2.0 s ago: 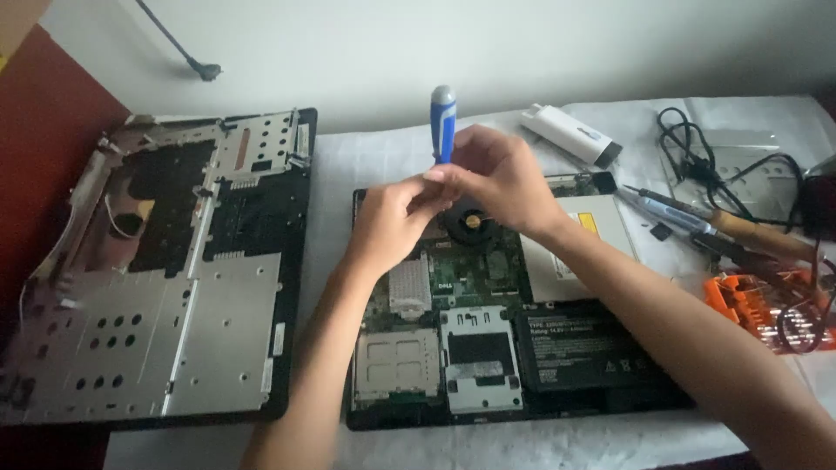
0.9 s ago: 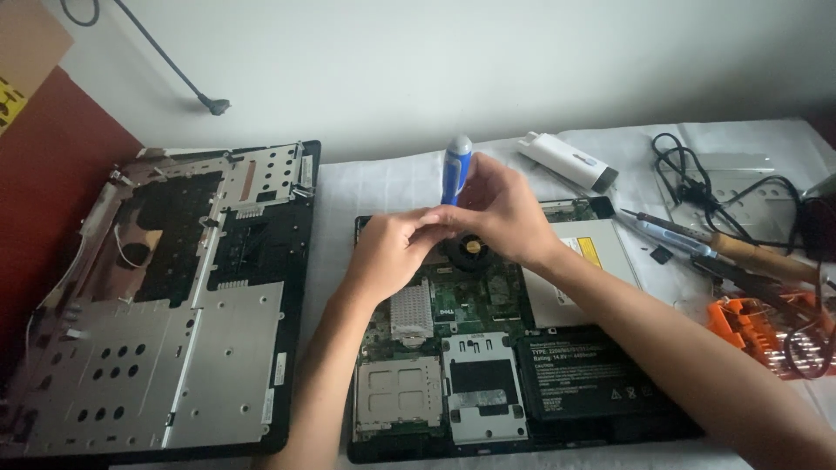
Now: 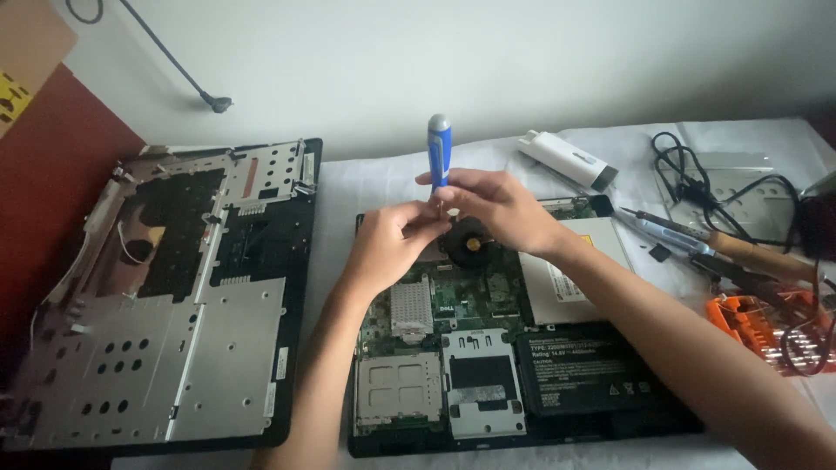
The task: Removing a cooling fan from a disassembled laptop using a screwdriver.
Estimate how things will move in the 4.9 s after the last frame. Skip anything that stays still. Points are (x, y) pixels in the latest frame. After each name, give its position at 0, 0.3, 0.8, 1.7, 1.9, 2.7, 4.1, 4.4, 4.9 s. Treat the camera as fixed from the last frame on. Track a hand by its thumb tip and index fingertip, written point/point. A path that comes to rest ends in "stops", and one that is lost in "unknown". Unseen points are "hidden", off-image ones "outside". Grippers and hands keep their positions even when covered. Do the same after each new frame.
right hand: (435, 191)/(423, 194) (431, 207)/(426, 180) (436, 200)/(427, 190) (434, 207)/(428, 187) (430, 220)/(427, 194) (434, 215)/(432, 212) (437, 208)/(426, 206) stops

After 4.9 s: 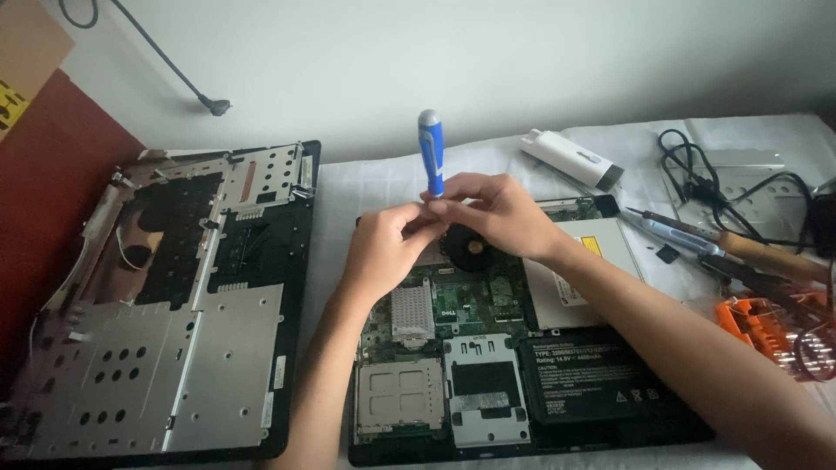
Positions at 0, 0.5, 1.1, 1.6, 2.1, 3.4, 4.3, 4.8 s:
blue and grey screwdriver: (432, 162) (421, 160) (415, 164) (410, 155) (406, 158) (390, 152) (402, 152) (411, 154)
left hand: (445, 222)/(446, 221) (439, 220)/(444, 216) (437, 222)/(442, 218) (437, 218)/(441, 219) (439, 218)/(440, 218) (429, 208)/(429, 207) (436, 216)/(436, 213) (445, 223)/(443, 216)
right hand: (435, 205)/(426, 203) (481, 132)/(440, 181) (495, 137)/(451, 176) (494, 141)/(459, 172) (495, 145)/(460, 174) (446, 236)/(443, 234) (449, 230)/(445, 231) (582, 231)/(573, 227)

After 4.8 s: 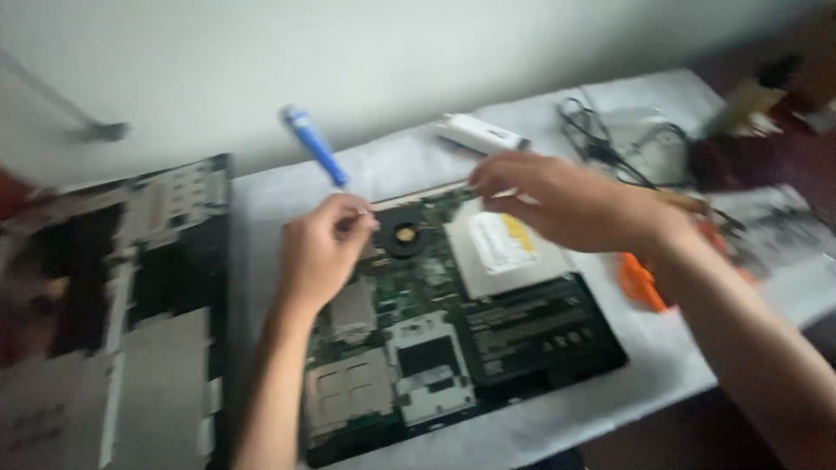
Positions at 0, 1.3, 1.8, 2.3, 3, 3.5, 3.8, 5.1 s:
blue and grey screwdriver: (323, 155) (338, 172) (335, 171) (345, 170) (356, 175) (367, 179) (362, 182) (356, 174)
left hand: (369, 217)/(367, 211) (386, 225)/(387, 226) (384, 225)/(385, 224) (380, 228)/(376, 229) (374, 231)/(380, 229) (378, 233)/(383, 229) (384, 230)/(385, 224) (388, 227)/(377, 224)
right hand: (489, 204)/(482, 201) (646, 259)/(633, 260) (663, 269)/(644, 271) (418, 233)/(413, 204) (351, 224)/(359, 198) (362, 213)/(363, 212) (360, 207)/(344, 209) (366, 225)/(358, 207)

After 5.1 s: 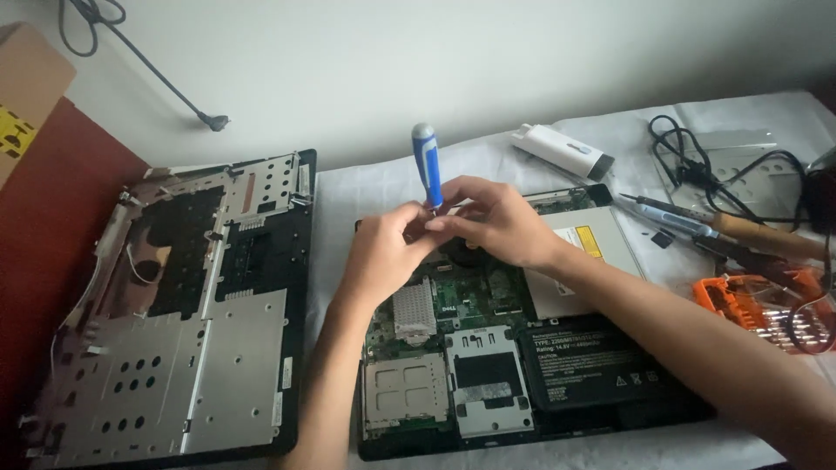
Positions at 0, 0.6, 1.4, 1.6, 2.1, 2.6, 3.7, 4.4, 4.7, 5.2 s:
blue and grey screwdriver: (430, 175) (392, 159) (383, 183) (385, 181) (395, 180) (397, 181) (356, 163) (411, 164) (432, 166) (425, 165)
left hand: (454, 230)/(442, 227) (426, 213)/(430, 212) (426, 229)/(427, 231) (429, 231)/(426, 231) (435, 239)/(431, 232) (432, 235)/(428, 237) (393, 212)/(394, 210) (437, 214)/(439, 211) (436, 219)/(440, 216) (447, 212)/(442, 212)
right hand: (434, 226)/(428, 207) (447, 246)/(444, 243) (447, 246)/(436, 244) (450, 247)/(440, 243) (593, 256)/(581, 253) (739, 295)/(731, 301) (439, 264)/(436, 233) (421, 207)/(420, 172) (418, 207)/(436, 185) (417, 199)/(412, 194)

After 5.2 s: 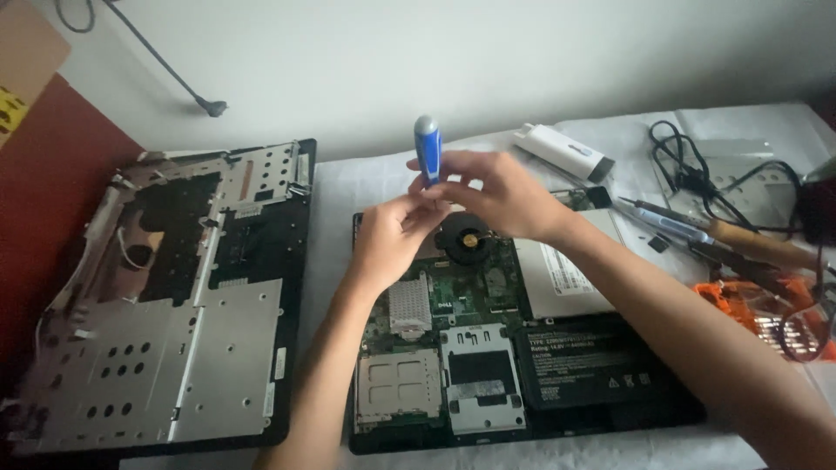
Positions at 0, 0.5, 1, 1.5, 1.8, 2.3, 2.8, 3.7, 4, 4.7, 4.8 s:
left hand: (448, 208)/(443, 208) (447, 212)/(436, 210) (446, 201)/(443, 202) (445, 200)/(434, 205) (453, 199)/(449, 193) (450, 194)/(451, 195) (449, 190)/(440, 200) (457, 200)/(450, 204) (451, 207)/(452, 201) stops
right hand: (420, 193)/(415, 188) (427, 185)/(421, 172) (425, 182)/(412, 152) (414, 199)/(414, 163) (425, 188)/(424, 160) (420, 203)/(436, 166) (422, 197)/(430, 169) (422, 200)/(446, 183) (421, 192)/(437, 186) (424, 195)/(423, 170) (431, 196)/(419, 165)

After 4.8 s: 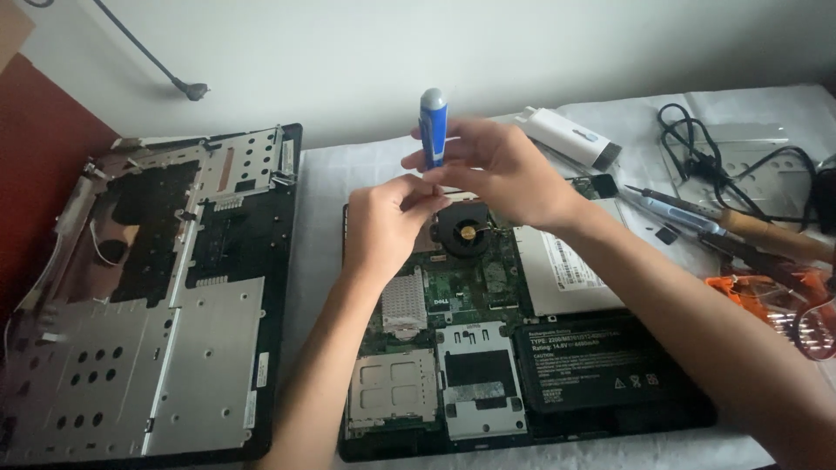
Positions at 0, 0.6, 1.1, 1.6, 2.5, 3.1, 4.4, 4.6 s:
right hand: (425, 182)/(411, 148) (418, 176)/(414, 142) (412, 185)/(425, 155) (424, 177)/(414, 129) (424, 178)/(420, 157) (414, 194)/(434, 151) (427, 179)/(422, 149) (415, 187)/(415, 166)

